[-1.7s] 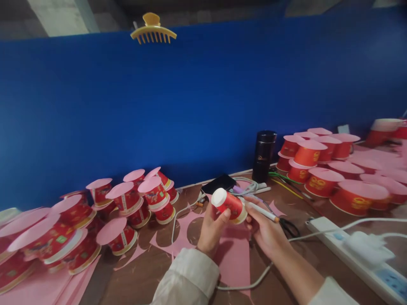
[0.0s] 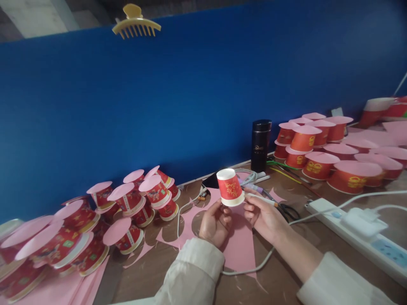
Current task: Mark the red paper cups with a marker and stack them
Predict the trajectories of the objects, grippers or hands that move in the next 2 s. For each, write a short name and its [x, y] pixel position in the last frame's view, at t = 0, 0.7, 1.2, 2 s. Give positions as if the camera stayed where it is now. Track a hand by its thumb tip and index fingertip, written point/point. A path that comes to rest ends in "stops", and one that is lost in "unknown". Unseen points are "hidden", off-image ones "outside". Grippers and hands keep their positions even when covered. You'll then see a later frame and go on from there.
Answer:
red paper cup with white base: [230, 187] [224, 185] [113, 207] [116, 216]
white marker pen: [262, 199] [252, 201] [248, 201] [248, 201]
left hand: [221, 199]/[221, 200] [229, 201]/[208, 192] [109, 222]/[90, 220] [112, 229]/[89, 227]
right hand: [243, 195]/[247, 191] [237, 207]/[238, 192] [238, 206]/[237, 196] [239, 205]/[238, 196]

